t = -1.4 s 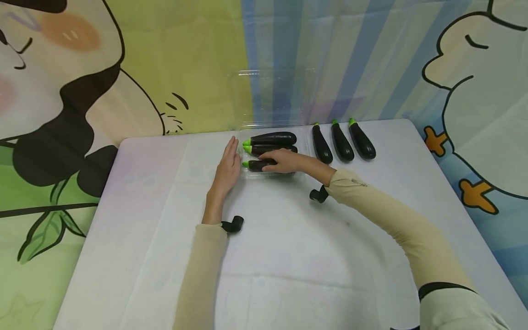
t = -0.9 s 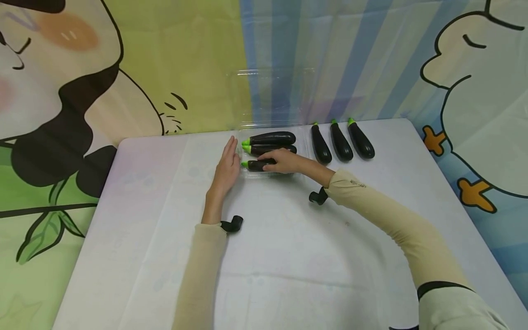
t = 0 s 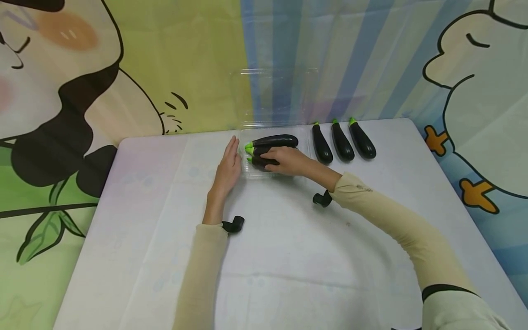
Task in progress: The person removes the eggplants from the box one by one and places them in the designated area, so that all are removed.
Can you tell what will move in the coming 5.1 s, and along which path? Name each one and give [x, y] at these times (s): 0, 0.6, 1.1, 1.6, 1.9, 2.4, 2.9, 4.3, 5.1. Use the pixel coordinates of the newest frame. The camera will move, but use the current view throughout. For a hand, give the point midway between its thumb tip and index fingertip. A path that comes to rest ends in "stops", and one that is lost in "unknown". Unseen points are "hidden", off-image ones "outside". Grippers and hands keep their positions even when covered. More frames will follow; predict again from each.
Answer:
dark purple eggplant with green stem: [271, 162] [276, 156] [283, 157] [297, 154] [310, 154] [322, 160] [335, 160] [334, 186] [331, 189]
right hand: [261, 163] [272, 157] [279, 158] [291, 154] [304, 153] [318, 159] [332, 160] [332, 186] [327, 187]

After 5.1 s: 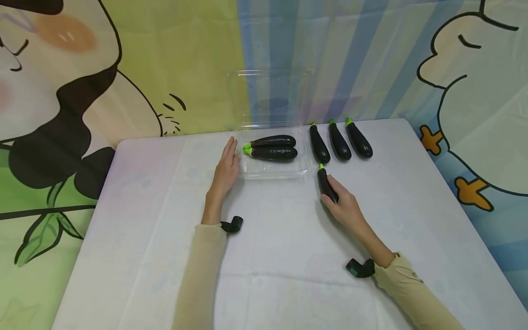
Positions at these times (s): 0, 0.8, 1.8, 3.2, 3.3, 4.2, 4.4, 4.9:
dark purple eggplant with green stem: [328, 188] [328, 189] [334, 190] [337, 197] stops
right hand: [325, 186] [325, 186] [329, 179] [273, 159] [271, 156] [260, 151] [258, 150] [256, 155]

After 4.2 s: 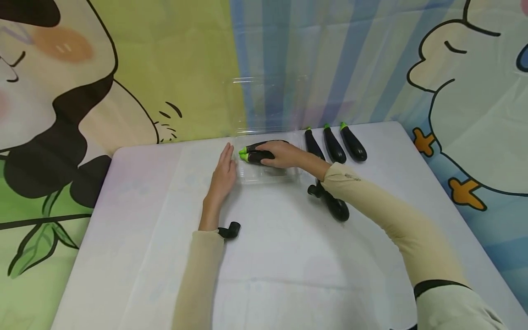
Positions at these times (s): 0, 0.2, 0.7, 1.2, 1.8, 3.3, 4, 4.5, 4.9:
dark purple eggplant with green stem: [266, 158] [266, 157] [266, 161] [265, 162] [263, 162] [276, 154] [289, 154] [299, 153] [310, 158]
right hand: [256, 155] [254, 155] [252, 160] [250, 161] [249, 163] [272, 155] [288, 155] [297, 153] [309, 158]

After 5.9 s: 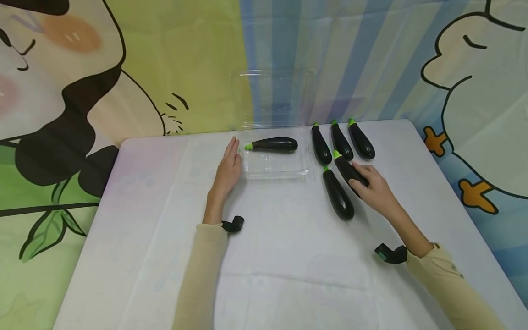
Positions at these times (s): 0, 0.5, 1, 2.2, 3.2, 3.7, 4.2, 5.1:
dark purple eggplant with green stem: [351, 175] [358, 187] [357, 190] [357, 190] [365, 196] stops
right hand: [352, 170] [358, 183] [356, 187] [356, 187] [368, 170] [340, 165] [316, 162] [286, 138]

